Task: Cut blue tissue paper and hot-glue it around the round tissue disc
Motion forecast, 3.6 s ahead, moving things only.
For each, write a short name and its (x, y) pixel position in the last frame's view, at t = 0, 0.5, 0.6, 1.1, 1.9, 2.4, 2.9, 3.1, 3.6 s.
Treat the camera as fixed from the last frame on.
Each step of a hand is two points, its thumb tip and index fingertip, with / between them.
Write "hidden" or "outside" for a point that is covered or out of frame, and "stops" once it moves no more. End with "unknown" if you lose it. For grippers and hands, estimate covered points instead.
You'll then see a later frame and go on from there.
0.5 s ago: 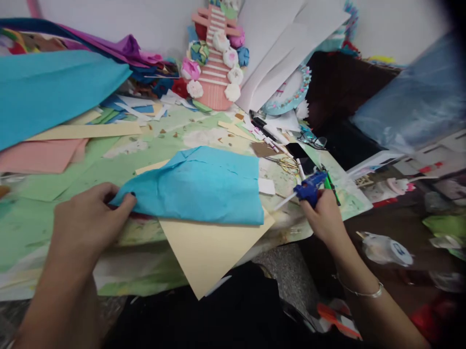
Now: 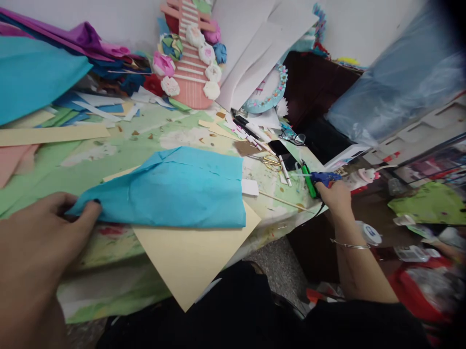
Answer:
blue hot glue gun: (325, 179) (307, 183) stops
blue tissue paper wrapped around a disc: (180, 193) (180, 193) (184, 195) (190, 202) (186, 200) (188, 201) (190, 201) (190, 198) (194, 200)
right hand: (317, 183)/(326, 185) (300, 178)/(307, 170) (276, 172)/(274, 157) (147, 193)/(137, 194) (135, 172)/(121, 178) (145, 178)/(137, 183) (148, 175)/(144, 179) (150, 172)/(147, 177) (159, 178)/(135, 192)

